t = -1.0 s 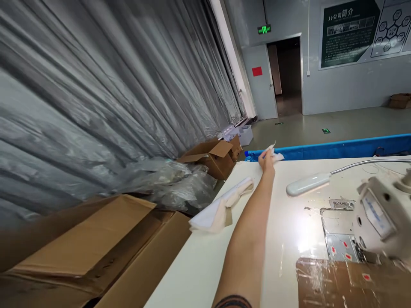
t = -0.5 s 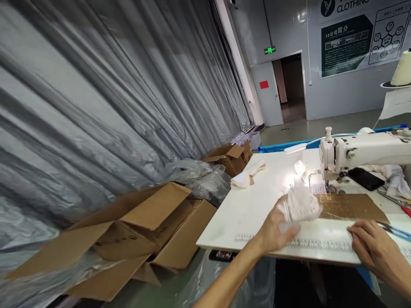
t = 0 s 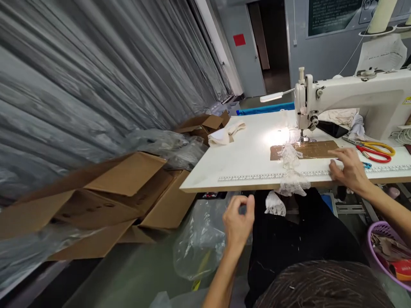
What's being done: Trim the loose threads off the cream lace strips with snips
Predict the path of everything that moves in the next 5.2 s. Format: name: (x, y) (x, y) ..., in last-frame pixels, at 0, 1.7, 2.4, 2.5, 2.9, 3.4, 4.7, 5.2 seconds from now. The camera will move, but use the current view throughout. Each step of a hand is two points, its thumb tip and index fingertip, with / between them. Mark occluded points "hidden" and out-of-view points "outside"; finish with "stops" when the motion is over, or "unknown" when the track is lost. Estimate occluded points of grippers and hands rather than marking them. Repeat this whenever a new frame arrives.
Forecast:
cream lace strip: (291, 169) (293, 180) (291, 182) (291, 182) (286, 182) (285, 184) (284, 174) (284, 174)
blue-handled thread snips: (365, 165) (338, 151) (284, 240) (281, 238) (263, 221) (285, 222) hidden (291, 227)
left hand: (251, 197)/(252, 207) (287, 233)/(285, 236) (277, 250)/(277, 247) (275, 246)/(276, 245) (259, 228)/(261, 234) (272, 231)/(274, 230) (275, 232)/(276, 238) (273, 215)/(271, 206)
right hand: (332, 158)/(326, 152) (327, 152)/(322, 144) (281, 240)/(267, 227) (281, 238)/(272, 234) (264, 221)/(252, 219) (279, 226)/(273, 221) (276, 230)/(281, 244) (282, 227)/(290, 232)

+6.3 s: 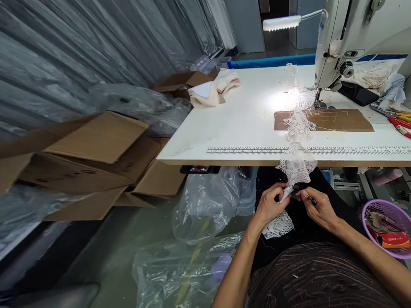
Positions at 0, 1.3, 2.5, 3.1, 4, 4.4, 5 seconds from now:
cream lace strip: (297, 156) (289, 172) (291, 144) (290, 177) (291, 163) (295, 146) (296, 161)
blue-handled thread snips: (310, 199) (305, 197) (303, 180) (298, 246) (284, 204) (290, 203) (311, 196)
bunch of cream lace pieces: (279, 226) (279, 226) (277, 222) (268, 243) (277, 229) (278, 226) (277, 230)
left hand: (289, 195)/(283, 202) (287, 221)/(283, 218) (267, 197)/(267, 190) (275, 209)/(292, 209) (280, 205)/(280, 207) (278, 208)/(278, 205) (291, 193)/(288, 201)
right hand: (301, 192)/(296, 199) (289, 198)/(284, 195) (289, 183)/(295, 177) (288, 251)/(285, 262) (279, 200)/(287, 213) (293, 198)/(292, 213) (317, 193)/(304, 206)

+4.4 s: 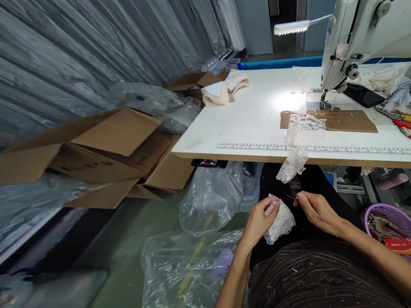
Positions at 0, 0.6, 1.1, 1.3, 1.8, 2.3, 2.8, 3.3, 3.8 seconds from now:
cream lace strip: (299, 144) (299, 158) (293, 162) (295, 160) (293, 162) (294, 150) (295, 147) (295, 153) (291, 167)
blue-handled thread snips: (292, 198) (313, 191) (299, 201) (302, 205) (306, 202) (293, 195) (296, 197) (306, 186) (298, 245)
bunch of cream lace pieces: (280, 221) (279, 223) (276, 215) (280, 221) (281, 222) (282, 220) (282, 225) (281, 222) (277, 231)
left hand: (281, 204)/(281, 201) (294, 189)/(290, 196) (285, 232)/(292, 235) (289, 228)/(283, 208) (293, 203)/(292, 203) (286, 199)/(289, 201) (287, 203)/(288, 210) (277, 200)/(274, 188) (293, 206)/(300, 199)
right hand: (296, 193)/(295, 209) (319, 187)/(307, 201) (282, 205)/(286, 207) (291, 208)/(290, 213) (296, 202)/(294, 208) (289, 193)/(292, 206) (288, 201)/(292, 209) (290, 185)/(294, 192) (295, 254)/(298, 258)

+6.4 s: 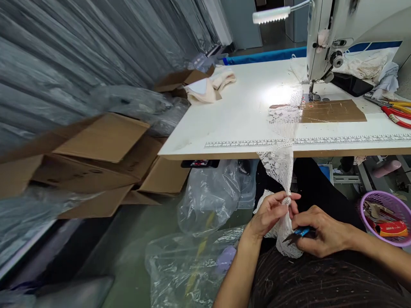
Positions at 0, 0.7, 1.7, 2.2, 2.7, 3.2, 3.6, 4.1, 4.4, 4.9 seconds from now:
cream lace strip: (281, 167) (285, 136) (284, 143) (276, 165) (277, 153) (279, 140) (279, 140) (279, 140) (278, 142) (281, 174)
blue-handled thread snips: (300, 234) (292, 193) (307, 176) (295, 238) (288, 189) (287, 188) (289, 188) (316, 167) (306, 166) (294, 234)
bunch of cream lace pieces: (267, 214) (280, 220) (277, 218) (270, 227) (274, 221) (274, 221) (274, 223) (276, 219) (268, 228) (268, 228)
left hand: (287, 205)/(300, 197) (289, 198)/(290, 201) (278, 195)/(274, 182) (278, 201)/(293, 192) (284, 194)/(286, 195) (283, 194)/(283, 197) (283, 196)/(284, 198) (275, 205)/(271, 190) (275, 193)/(276, 183) (280, 212)/(281, 191)
right hand: (299, 238)/(292, 242) (293, 189)/(294, 203) (291, 176)/(294, 181) (292, 246)/(290, 252) (288, 185)/(289, 199) (286, 189)/(289, 202) (288, 186)/(289, 198) (296, 165)/(300, 165) (283, 167)/(293, 175) (288, 242)/(285, 248)

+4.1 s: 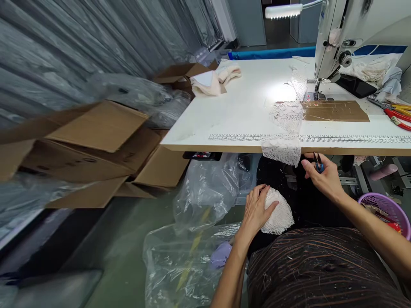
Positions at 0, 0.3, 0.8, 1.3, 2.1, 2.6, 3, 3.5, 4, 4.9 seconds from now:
cream lace strip: (284, 135) (283, 138) (284, 169) (286, 162) (286, 163) (290, 133) (289, 142) (286, 153) (284, 144) (285, 135)
blue-handled thread snips: (319, 163) (310, 162) (294, 229) (287, 196) (283, 196) (290, 189) (307, 169) (302, 191) (291, 187) (284, 186)
left hand: (274, 201)/(271, 187) (277, 188)/(277, 179) (282, 206)/(283, 186) (282, 201)/(282, 201) (280, 198)/(279, 200) (277, 199)/(278, 196) (287, 171)/(284, 170) (280, 187)/(276, 169) (282, 193)/(282, 193) (280, 191)/(279, 195)
right hand: (300, 161)/(303, 162) (288, 161)/(296, 170) (288, 236)/(285, 242) (285, 193)/(289, 206) (281, 196)/(287, 206) (287, 187)/(290, 199) (296, 169)/(297, 175) (290, 192)/(286, 196) (293, 185)/(290, 199) (283, 185)/(285, 197)

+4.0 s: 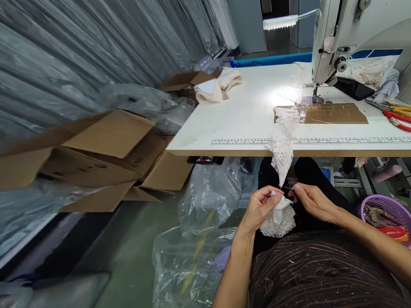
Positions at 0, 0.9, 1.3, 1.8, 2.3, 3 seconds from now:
cream lace strip: (283, 147) (284, 138) (284, 138) (283, 141) (280, 164) (279, 157)
blue-handled thread snips: (290, 189) (284, 189) (285, 190) (298, 171) (292, 240) (297, 193)
left hand: (282, 195)/(282, 195) (280, 193)/(279, 197) (281, 197)/(280, 202) (274, 197)/(272, 187) (266, 179)/(280, 178) (283, 194)/(282, 189)
right hand: (292, 187)/(290, 201) (283, 188)/(286, 200) (285, 189)/(288, 203) (282, 171)/(286, 174) (287, 238)/(280, 248) (287, 194)/(286, 191)

